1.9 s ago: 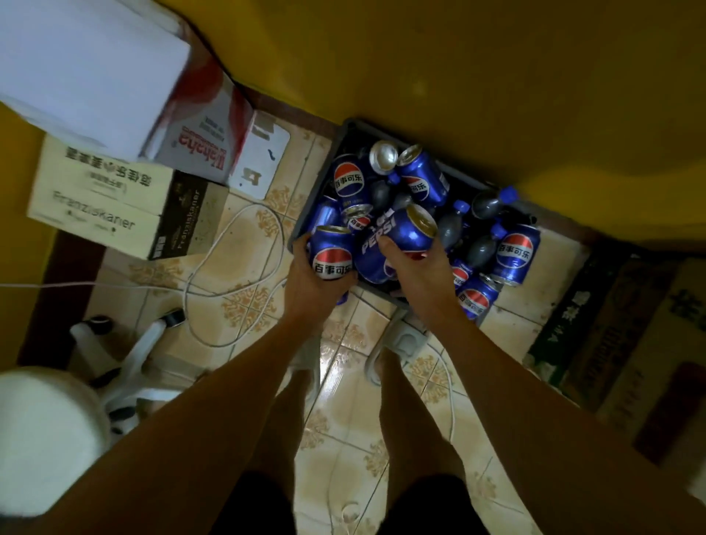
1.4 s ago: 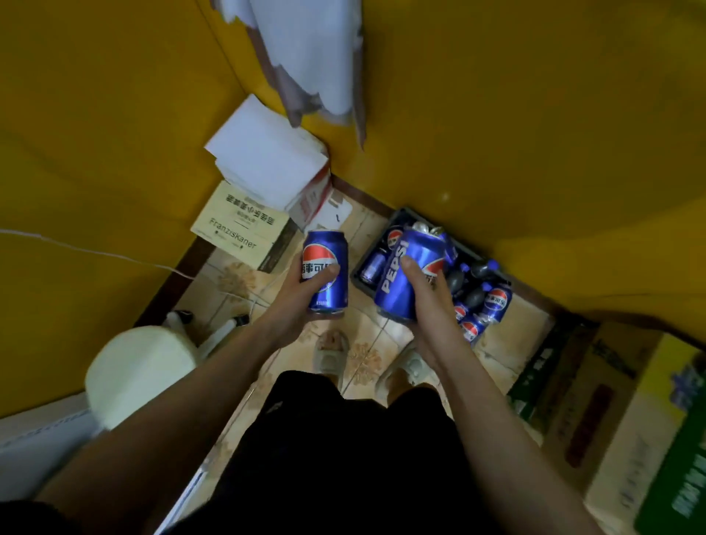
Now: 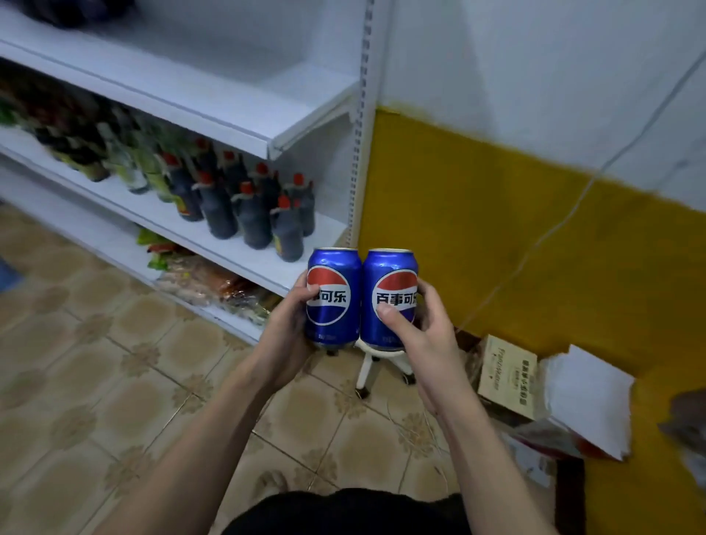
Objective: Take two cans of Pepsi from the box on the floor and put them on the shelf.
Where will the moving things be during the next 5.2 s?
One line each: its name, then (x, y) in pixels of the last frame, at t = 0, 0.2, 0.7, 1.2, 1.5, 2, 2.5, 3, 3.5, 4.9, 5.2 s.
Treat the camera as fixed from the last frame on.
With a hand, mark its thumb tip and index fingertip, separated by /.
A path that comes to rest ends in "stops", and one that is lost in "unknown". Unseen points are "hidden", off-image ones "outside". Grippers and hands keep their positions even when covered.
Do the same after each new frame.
blue Pepsi can: (333, 296) (196, 260) outside outside outside outside outside outside outside outside outside
blue Pepsi can: (389, 298) (254, 251) (25, 159) outside outside outside outside outside outside outside outside
left hand: (326, 291)/(339, 269) (186, 255)/(208, 236) outside outside outside outside outside outside outside outside outside
right hand: (376, 304)/(402, 272) (239, 258)/(269, 225) (10, 171)/(39, 135) outside outside outside outside outside outside outside outside

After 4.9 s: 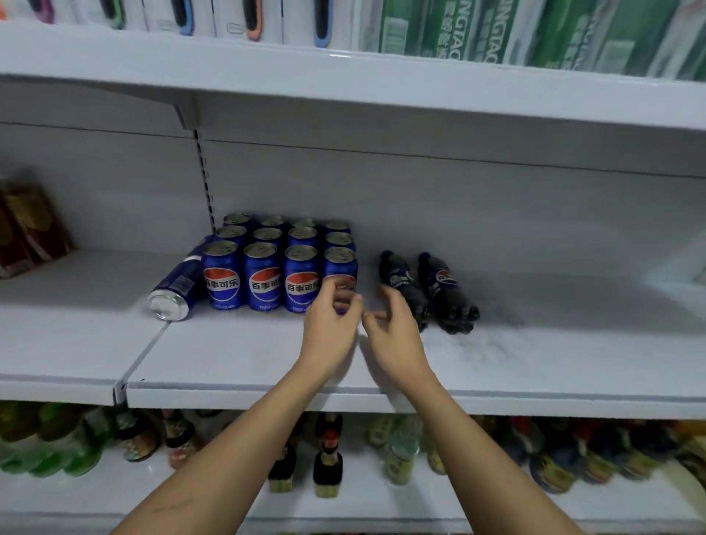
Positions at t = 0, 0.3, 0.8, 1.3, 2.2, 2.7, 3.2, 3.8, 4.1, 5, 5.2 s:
left hand: (358, 296)/(355, 280) (467, 298)/(469, 287) outside outside outside outside outside outside outside outside outside
right hand: (367, 310)/(379, 284) (482, 302)/(479, 283) outside outside outside outside outside outside outside outside outside

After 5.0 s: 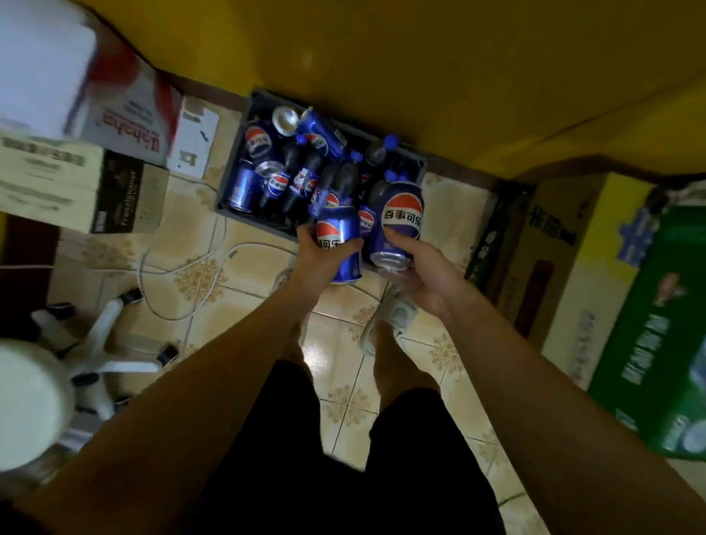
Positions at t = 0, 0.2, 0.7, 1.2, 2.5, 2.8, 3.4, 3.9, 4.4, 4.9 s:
blue Pepsi can: (339, 243) (256, 228) outside hidden hidden hidden hidden hidden hidden hidden
blue Pepsi can: (396, 226) (337, 233) hidden hidden hidden hidden hidden hidden hidden hidden
left hand: (363, 242)/(326, 227) (283, 218)/(247, 208) outside unknown
right hand: (381, 235)/(379, 237) (318, 254)/(319, 241) outside unknown

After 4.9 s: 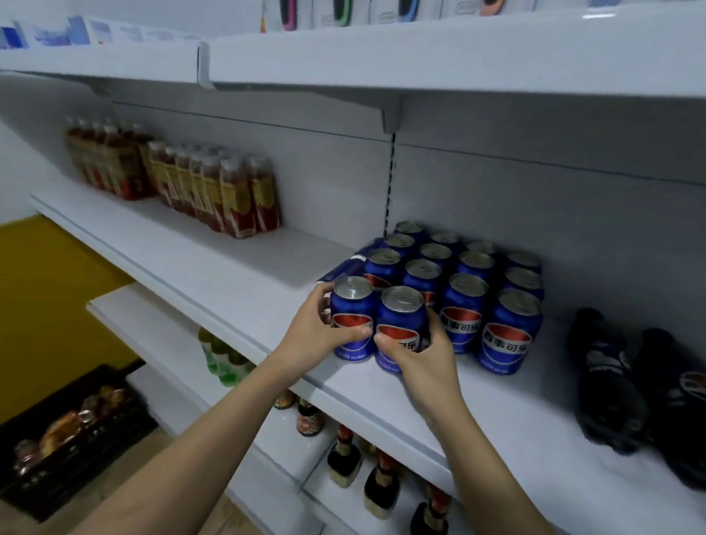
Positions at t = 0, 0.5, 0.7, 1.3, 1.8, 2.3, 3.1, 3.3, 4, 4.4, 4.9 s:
left hand: (370, 330)/(350, 284) (356, 350)/(342, 298) (364, 344)/(346, 297) (365, 340)/(348, 296) (447, 445)/(462, 421) unknown
right hand: (377, 338)/(403, 299) (382, 362)/(424, 327) (381, 354)/(421, 332) (382, 358)/(419, 331) (527, 469)/(550, 437) unknown

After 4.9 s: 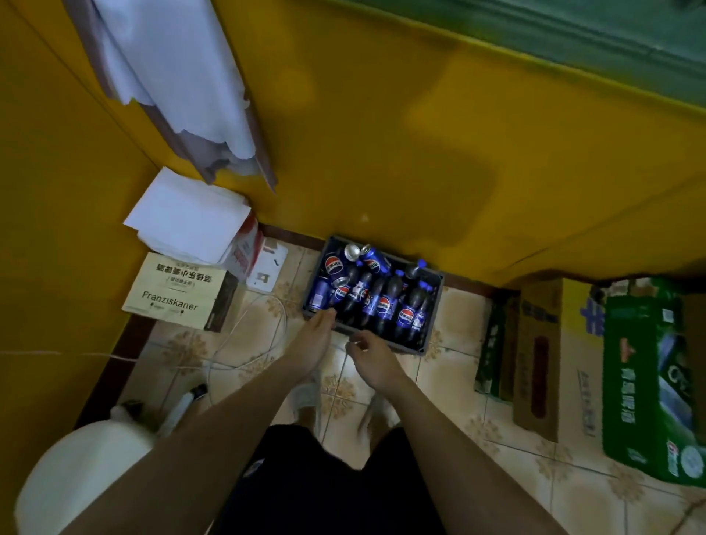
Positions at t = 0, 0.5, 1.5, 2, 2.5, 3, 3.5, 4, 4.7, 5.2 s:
blue Pepsi can: (319, 293) (319, 293) (322, 290) (323, 292) (315, 301) (270, 300) (191, 366) outside hidden hidden
blue Pepsi can: (334, 268) (334, 268) (335, 264) (347, 280) (345, 290) (315, 294) (254, 323) outside hidden hidden
left hand: (331, 311)/(342, 324) (336, 322)/(336, 319) (327, 306)/(324, 278) (337, 299)/(317, 282) (328, 299)/(311, 286) (246, 272)/(264, 271) (131, 369)/(192, 328) outside unknown
right hand: (347, 342)/(346, 340) (372, 331)/(371, 335) (327, 272)/(343, 266) (347, 281)/(341, 286) (344, 303)/(334, 291) (306, 285)/(302, 286) (256, 301)/(233, 306) outside unknown

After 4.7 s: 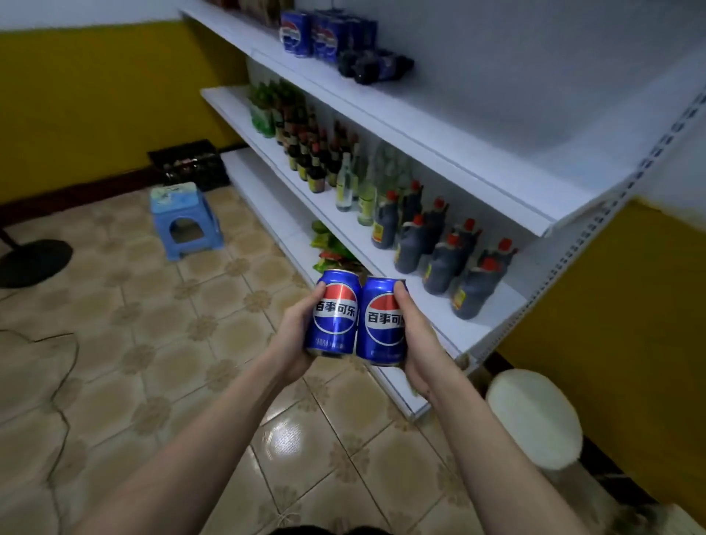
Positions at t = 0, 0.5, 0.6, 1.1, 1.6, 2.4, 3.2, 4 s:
blue Pepsi can: (334, 312) (258, 169) (255, 142) (228, 73) (209, 44) (292, 17) (308, 35) (305, 35)
blue Pepsi can: (383, 320) (301, 166) (295, 140) (263, 64) (233, 44) (310, 30) (320, 41) (323, 46)
left hand: (329, 287)/(351, 299) (256, 142)/(267, 155) (252, 113)/(262, 127) (220, 44)/(237, 66) (209, 23)/(218, 36) (293, 11)/outside (307, 36)/(325, 12) (302, 36)/(322, 14)
right hand: (394, 283)/(374, 291) (293, 139)/(290, 147) (286, 110)/(285, 121) (253, 38)/(254, 47) (225, 21)/(231, 31) (299, 18)/(319, 19) (312, 38)/(330, 32) (312, 58)/(325, 47)

